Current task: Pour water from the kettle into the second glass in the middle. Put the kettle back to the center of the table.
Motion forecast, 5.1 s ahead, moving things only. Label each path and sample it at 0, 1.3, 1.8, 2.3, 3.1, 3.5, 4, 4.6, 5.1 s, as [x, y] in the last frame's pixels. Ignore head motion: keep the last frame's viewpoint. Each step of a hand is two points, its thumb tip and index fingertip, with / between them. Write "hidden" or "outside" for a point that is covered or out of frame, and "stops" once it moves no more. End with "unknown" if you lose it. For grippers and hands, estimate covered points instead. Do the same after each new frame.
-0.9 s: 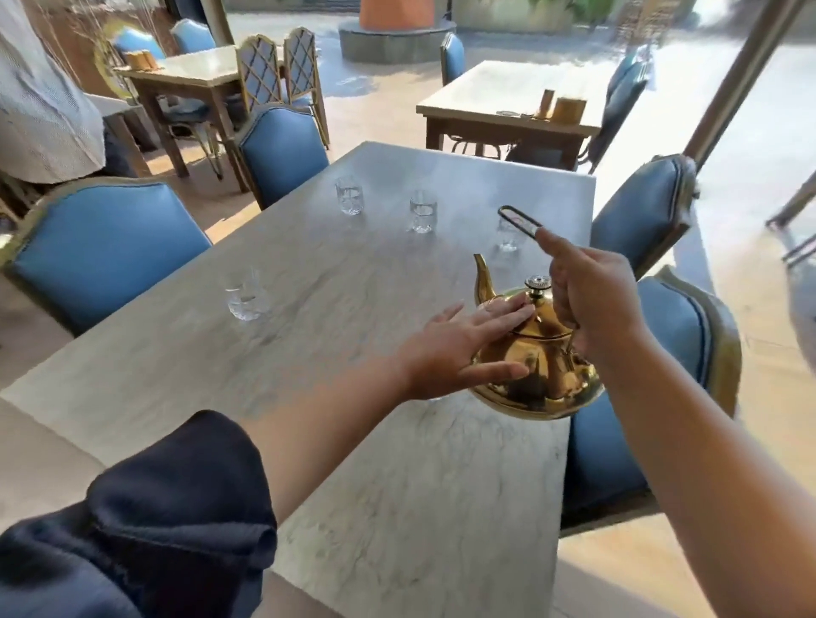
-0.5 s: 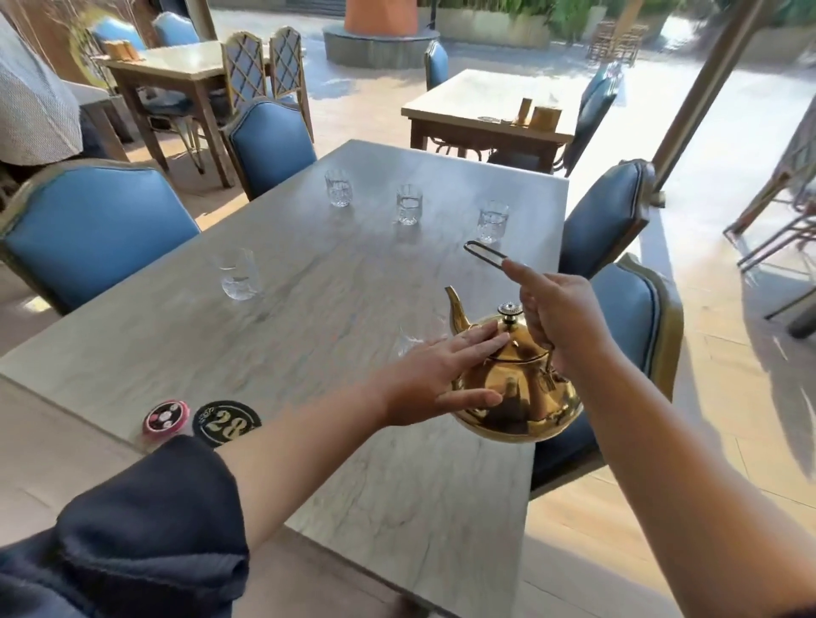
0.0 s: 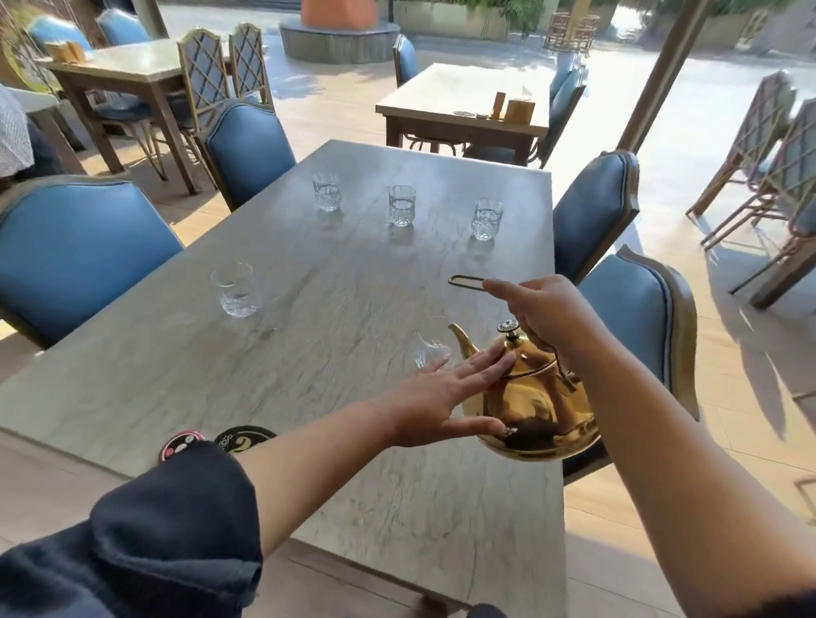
gold metal kettle: [530, 398] [513, 378] [509, 381] [509, 383] [521, 387] [529, 403] [553, 390] [349, 280] [339, 237]
left hand: [503, 422]/[514, 353] [484, 397]/[493, 339] [478, 400]/[490, 341] [477, 399]/[489, 342] [494, 403]/[503, 344] [516, 417]/[522, 359] [538, 385]/[535, 326] [344, 278]/[358, 231] [348, 236]/[361, 221]
right hand: [482, 276]/[495, 308] [434, 276]/[461, 304] [427, 279]/[456, 302] [430, 278]/[456, 302] [448, 280]/[472, 310] [495, 283]/[505, 329] [542, 241]/[564, 290] [361, 171]/[362, 203] [356, 183]/[347, 205]

